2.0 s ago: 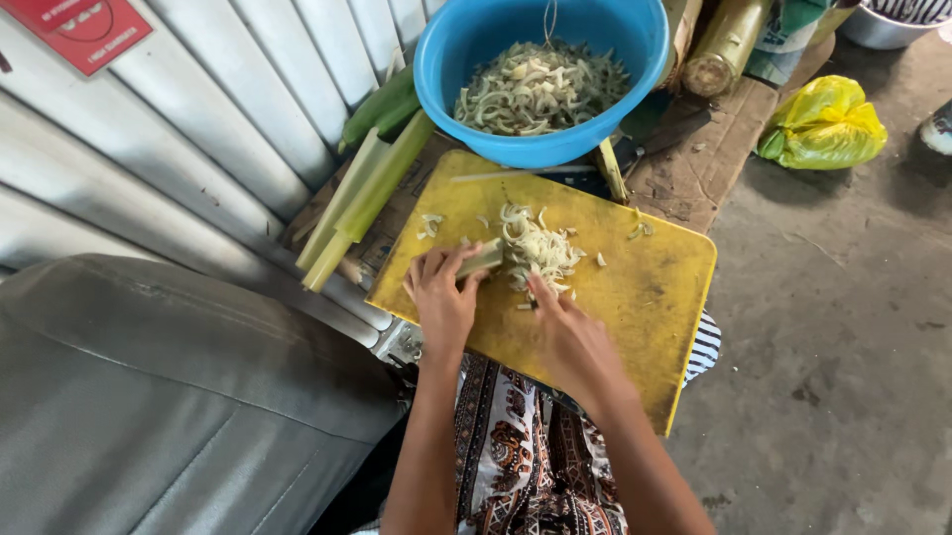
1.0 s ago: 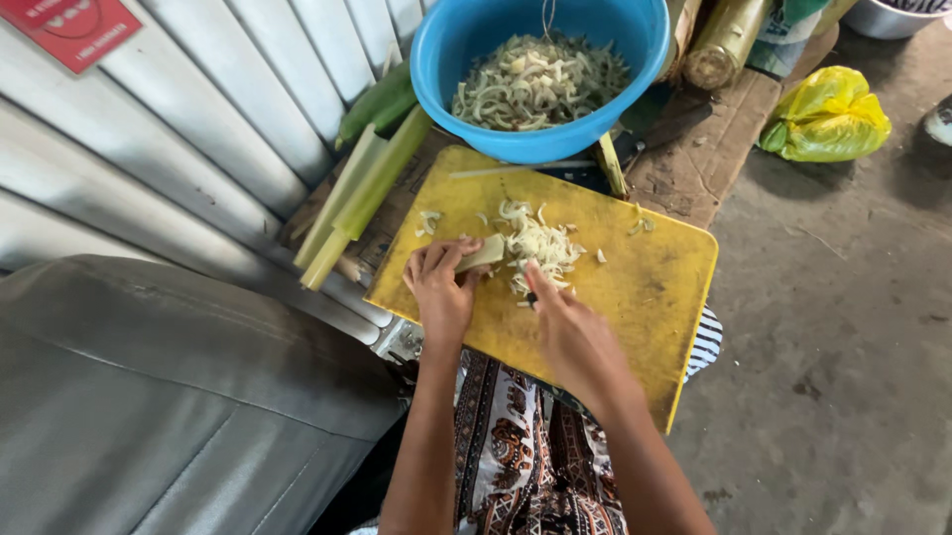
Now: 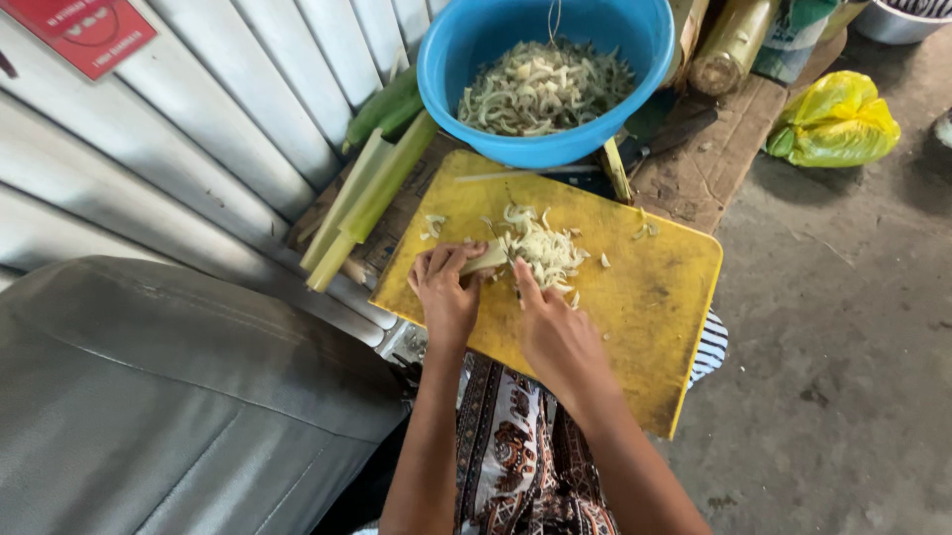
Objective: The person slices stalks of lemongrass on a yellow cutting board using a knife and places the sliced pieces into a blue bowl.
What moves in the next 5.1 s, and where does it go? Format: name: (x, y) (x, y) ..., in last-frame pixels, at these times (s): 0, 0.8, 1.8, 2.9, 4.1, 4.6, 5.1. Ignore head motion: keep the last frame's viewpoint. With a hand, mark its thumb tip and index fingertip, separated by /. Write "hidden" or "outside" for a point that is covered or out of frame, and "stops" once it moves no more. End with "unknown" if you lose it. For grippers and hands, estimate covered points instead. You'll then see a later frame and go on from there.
small kitchen knife: (515, 265) (525, 271) (514, 264) (520, 289) (530, 280) (527, 274) (521, 269)
right hand: (540, 312)/(523, 263) (562, 315)/(532, 265) (552, 318)/(523, 256) (534, 333)/(527, 286) (551, 326)/(538, 276) (547, 315)/(536, 269) (555, 323)/(535, 262)

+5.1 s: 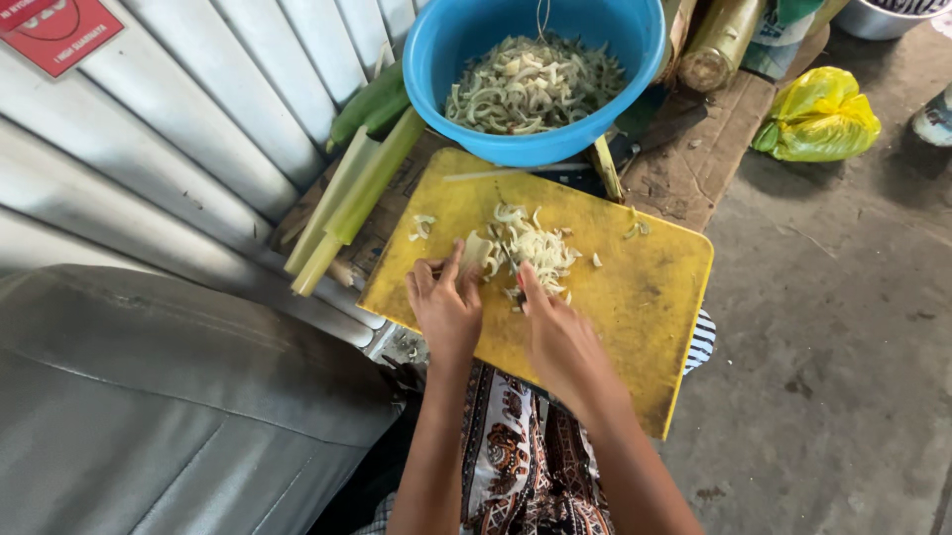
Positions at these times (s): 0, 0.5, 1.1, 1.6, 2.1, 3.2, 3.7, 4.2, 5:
small kitchen knife: (513, 270) (506, 264) (485, 266) (513, 306) (494, 285) (498, 288) (495, 280) (491, 276) (481, 252)
left hand: (473, 272)/(459, 244) (468, 274)/(457, 242) (471, 268)/(457, 246) (464, 266)/(452, 246) (462, 260)/(457, 239) (465, 259)/(456, 244) (461, 260)/(454, 243) (474, 269)/(456, 243) (455, 262)/(443, 256)
right hand: (548, 324)/(527, 263) (545, 328)/(516, 257) (505, 316)/(501, 261) (542, 360)/(526, 297) (518, 346)/(508, 278) (523, 339)/(508, 281) (516, 326)/(504, 264) (520, 327)/(502, 264) (508, 308)/(495, 243)

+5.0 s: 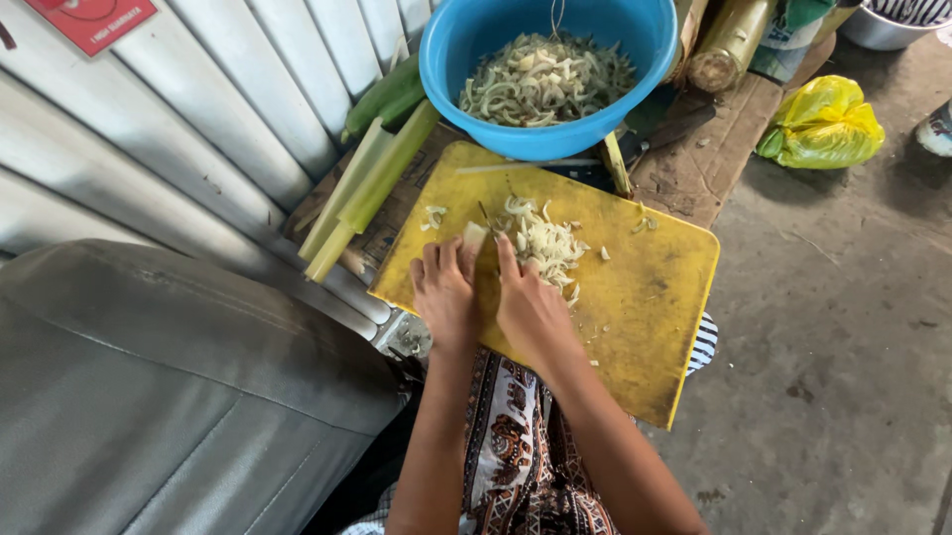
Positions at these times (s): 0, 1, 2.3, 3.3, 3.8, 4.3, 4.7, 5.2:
small kitchen knife: (494, 238) (494, 259) (510, 263) (496, 242) (489, 250) (523, 270) (496, 256) (501, 261)
right hand: (518, 293)/(508, 230) (517, 314)/(508, 255) (537, 316)/(522, 253) (527, 293)/(511, 240) (508, 297)/(502, 244) (550, 319)/(531, 250) (513, 306)/(507, 239) (515, 312)/(508, 241)

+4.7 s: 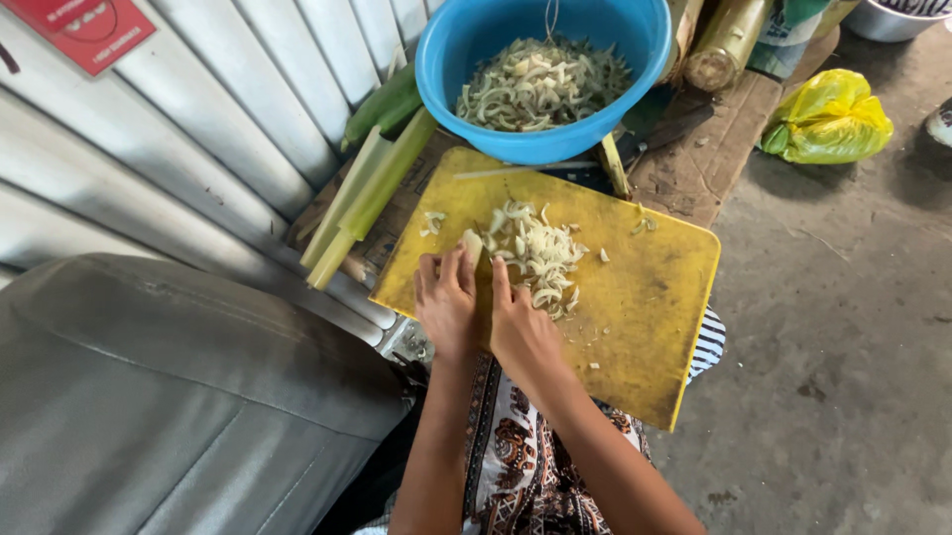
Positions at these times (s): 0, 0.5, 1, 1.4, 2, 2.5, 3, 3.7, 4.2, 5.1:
small kitchen knife: (492, 265) (497, 269) (525, 271) (510, 269) (504, 254) (499, 243) (505, 254) (524, 272) (504, 260) (501, 255)
right hand: (510, 314)/(503, 248) (512, 320)/(503, 250) (544, 317)/(532, 263) (530, 314)/(521, 277) (523, 291)/(507, 240) (519, 290)/(508, 248) (525, 296)/(512, 248) (543, 309)/(527, 258) (518, 303)/(510, 261) (526, 306)/(510, 258)

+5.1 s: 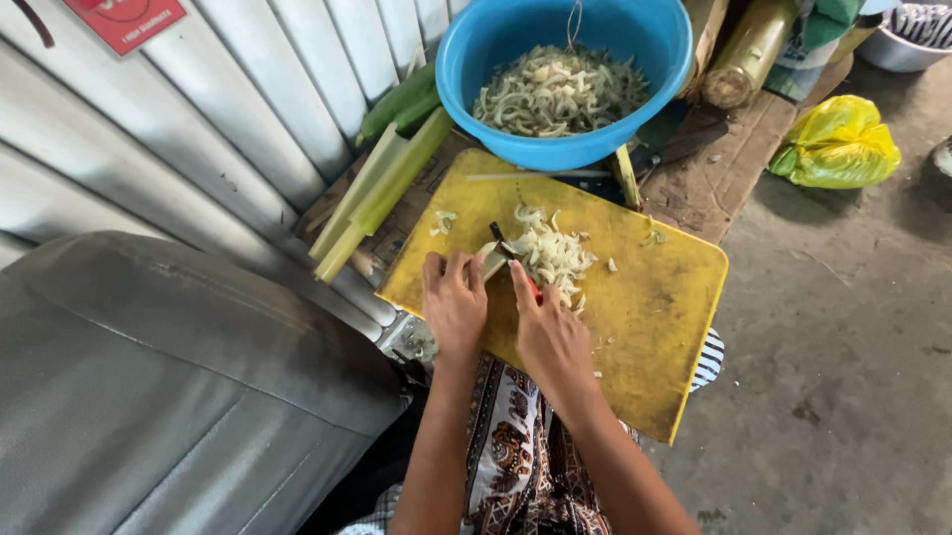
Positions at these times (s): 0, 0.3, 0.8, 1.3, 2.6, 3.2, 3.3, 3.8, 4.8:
small kitchen knife: (513, 259) (527, 294) (525, 293) (525, 291) (528, 283) (515, 269) (514, 267) (518, 268) (537, 291)
left hand: (477, 257)/(470, 264) (475, 253)/(462, 251) (476, 249)/(462, 254) (478, 250)/(464, 257) (479, 250)/(467, 258) (490, 251)/(478, 250) (489, 250)/(477, 249) (507, 263)/(475, 246) (493, 256)/(471, 245)
right hand: (535, 311)/(522, 262) (548, 337)/(534, 289) (553, 347)/(537, 292) (554, 344)/(536, 289) (560, 335)/(536, 268) (538, 314)/(525, 260) (541, 318)/(526, 261) (552, 329)/(528, 255) (549, 330)/(544, 282)

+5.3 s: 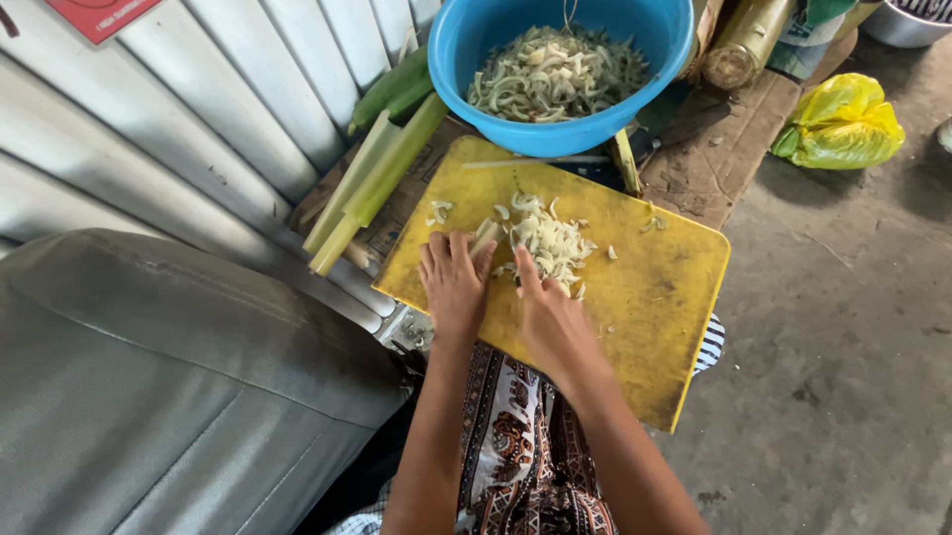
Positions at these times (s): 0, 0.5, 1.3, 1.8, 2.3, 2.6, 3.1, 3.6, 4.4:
right hand: (532, 304)/(523, 251) (543, 316)/(530, 246) (551, 318)/(532, 262) (528, 309)/(519, 256) (540, 319)/(525, 256) (536, 299)/(519, 236) (540, 308)/(518, 241) (548, 318)/(532, 264) (538, 323)/(528, 262)

